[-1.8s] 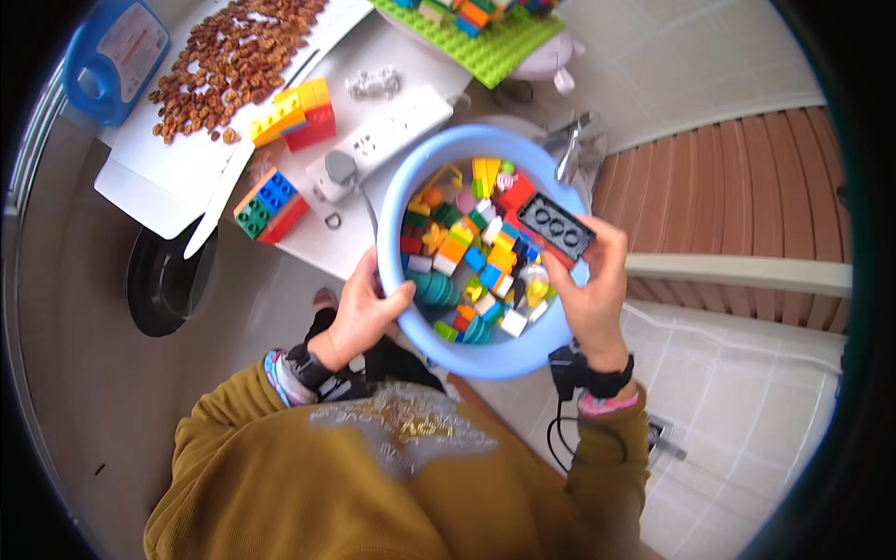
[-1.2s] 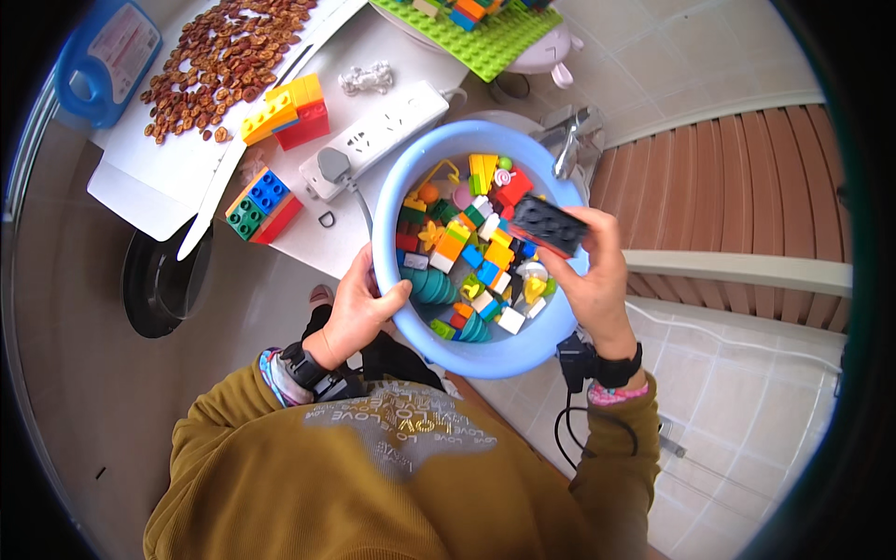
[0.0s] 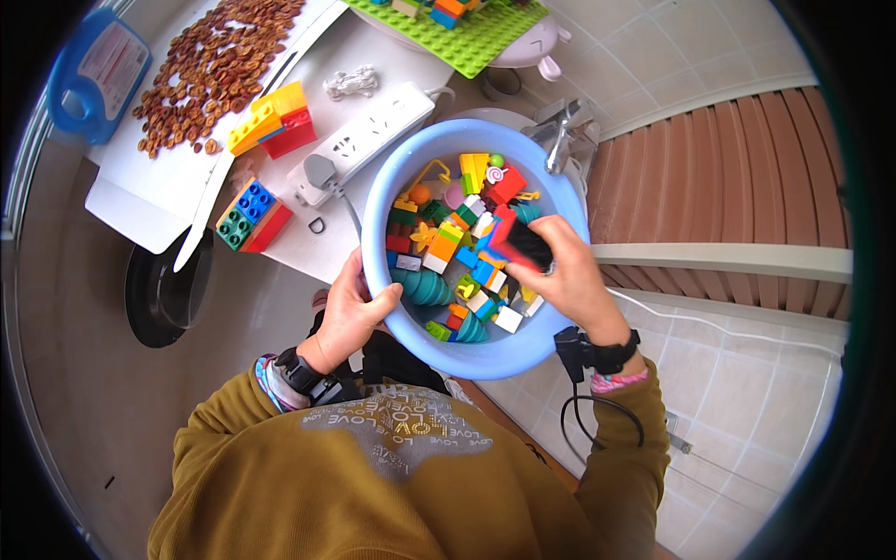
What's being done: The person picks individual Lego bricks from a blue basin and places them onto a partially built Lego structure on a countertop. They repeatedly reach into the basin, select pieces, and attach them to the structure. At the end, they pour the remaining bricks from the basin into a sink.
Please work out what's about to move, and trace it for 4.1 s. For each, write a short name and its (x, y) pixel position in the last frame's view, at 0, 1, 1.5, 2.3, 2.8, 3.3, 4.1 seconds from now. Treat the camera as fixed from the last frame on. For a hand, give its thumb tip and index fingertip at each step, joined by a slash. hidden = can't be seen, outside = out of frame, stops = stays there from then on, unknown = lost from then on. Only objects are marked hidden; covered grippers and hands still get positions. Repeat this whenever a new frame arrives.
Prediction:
yellow, blue and red brick stack with black base: (515, 242) (532, 243) (529, 257) (550, 239) (524, 258) (517, 255) (541, 243)
right hand: (516, 263)/(531, 230) (527, 271)/(547, 233) (528, 282)/(544, 246) (544, 265)/(568, 230) (531, 270)/(547, 236) (531, 275)/(542, 241) (545, 270)/(564, 234)

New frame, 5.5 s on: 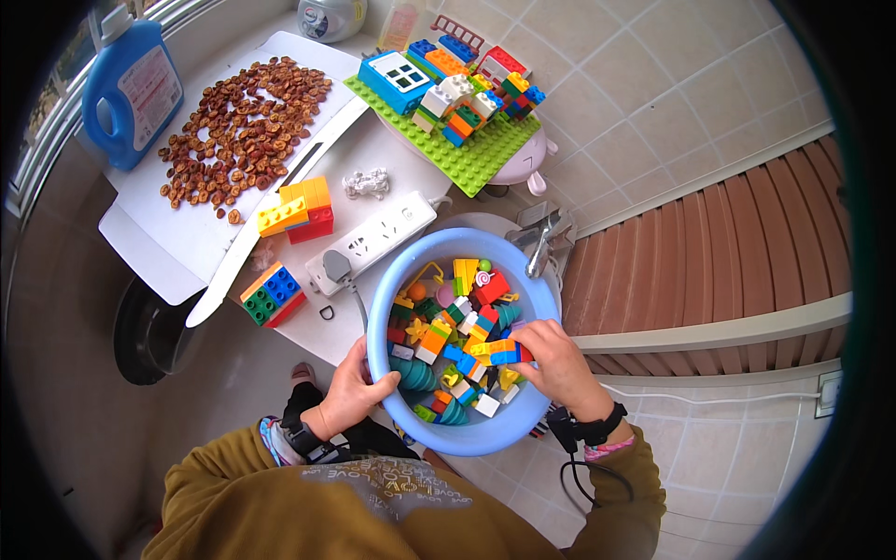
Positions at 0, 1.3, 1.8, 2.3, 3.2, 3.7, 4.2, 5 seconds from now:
yellow, blue and red brick stack with black base: (503, 351) (523, 139) (513, 134) (503, 127) stops
yellow, green, orange and white brick stack: (433, 340) (433, 340) (433, 340) (433, 340) (433, 349) (519, 302) (597, 291) (578, 266)
right hand: (518, 366)/(517, 341) (529, 159)/(533, 139) (525, 148)/(516, 125) (527, 131)/(522, 114) (438, 357)/(436, 329) (518, 308)/(519, 282) (560, 310)/(571, 291) (567, 278)/(582, 258)

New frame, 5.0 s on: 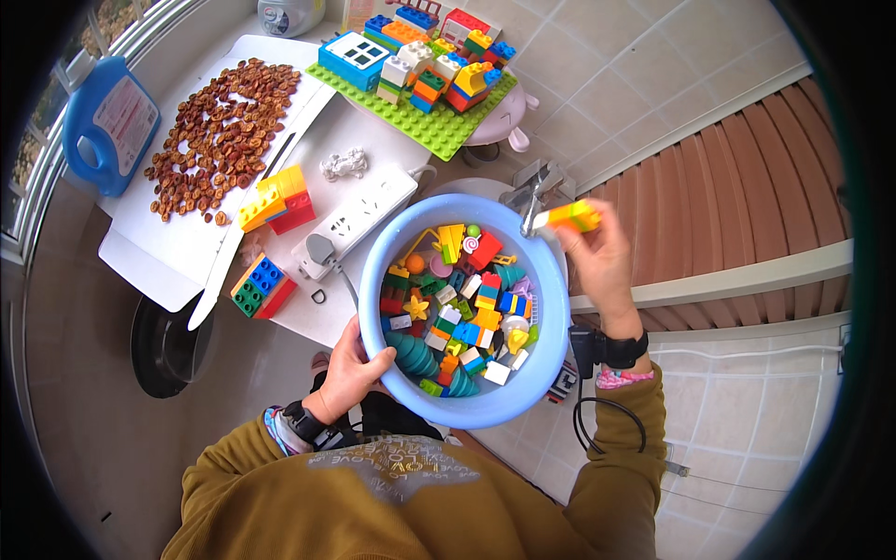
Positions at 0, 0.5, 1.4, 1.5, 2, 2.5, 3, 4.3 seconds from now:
yellow, green, orange and white brick stack: (567, 218) (569, 145) (499, 303) (512, 287) (544, 269) (541, 91) (503, 71) (501, 71)
right hand: (559, 234)/(573, 210) (564, 150)/(566, 132) (506, 307)/(506, 284) (521, 309)/(519, 277) (545, 290)/(539, 268) (535, 95)/(534, 91) (489, 80)/(497, 80) (479, 89)/(492, 76)

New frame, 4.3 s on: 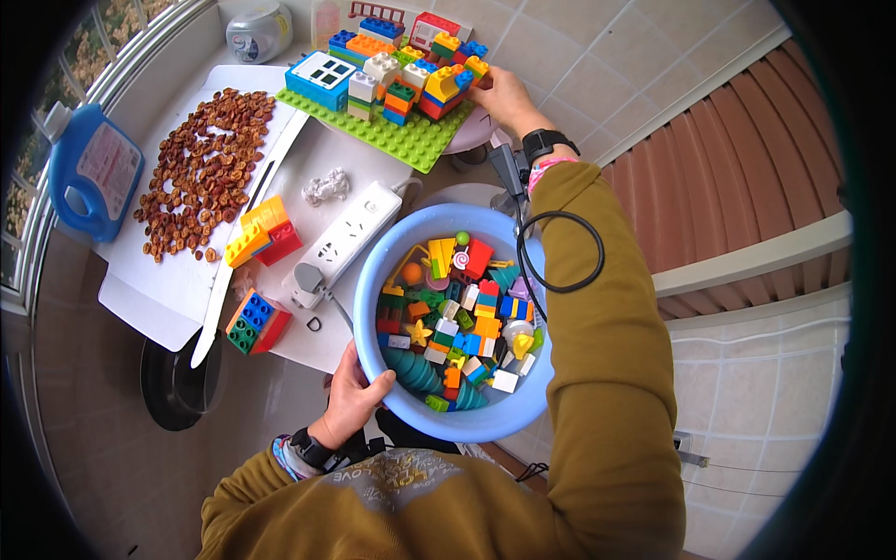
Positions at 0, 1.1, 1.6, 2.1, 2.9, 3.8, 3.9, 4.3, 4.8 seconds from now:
red, teal and orange brick stack: (487, 298) (464, 302) (501, 307) (514, 306) (532, 290) (524, 240) (528, 200) (524, 237) (506, 281)
right hand: (456, 92)/(468, 77) (471, 311)/(478, 289) (520, 300)/(514, 279) (529, 303)/(531, 283) (518, 314)/(519, 297) (528, 240)/(533, 222) (524, 207)/(528, 191) (520, 253)/(513, 226) (520, 293)/(517, 256)

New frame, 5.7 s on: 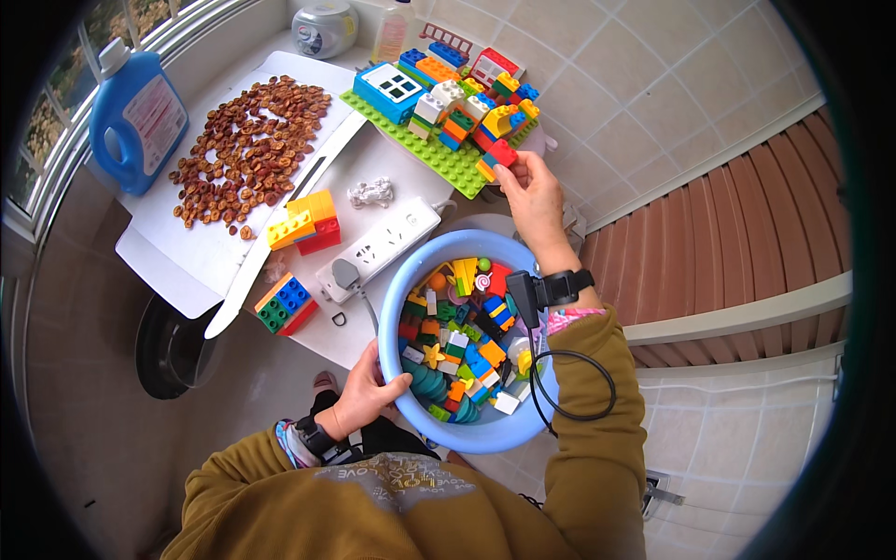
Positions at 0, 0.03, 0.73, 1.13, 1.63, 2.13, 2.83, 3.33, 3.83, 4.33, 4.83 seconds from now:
right hand: (502, 171)/(507, 163) (498, 167)/(504, 159) (484, 158)/(493, 151) (483, 159)/(494, 150) (497, 193)/(507, 181) (472, 393)/(471, 348) (485, 397)/(480, 348) (448, 374)/(438, 309) (513, 352)/(512, 304) (484, 363)/(494, 308) (443, 394)/(424, 358)

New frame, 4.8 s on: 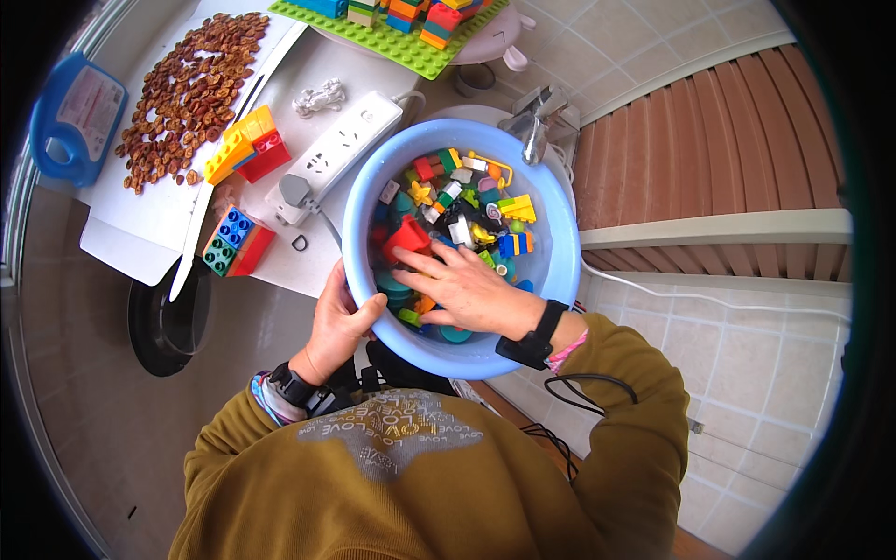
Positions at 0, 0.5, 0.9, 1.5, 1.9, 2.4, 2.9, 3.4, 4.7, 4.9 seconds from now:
pile of loose colourful bricks: (451, 235) (456, 240) (451, 240) (455, 238) (459, 243) (453, 247) (451, 252) (441, 259) (449, 269) (447, 269)
right hand: (434, 312)/(406, 273) (513, 285)/(513, 238) (474, 324)/(475, 265) (429, 296)/(409, 230) (498, 302)/(471, 273) (480, 231)/(498, 201) (450, 251)/(458, 235) (415, 188)/(423, 179) (458, 262)/(453, 240) (434, 231)/(428, 193)

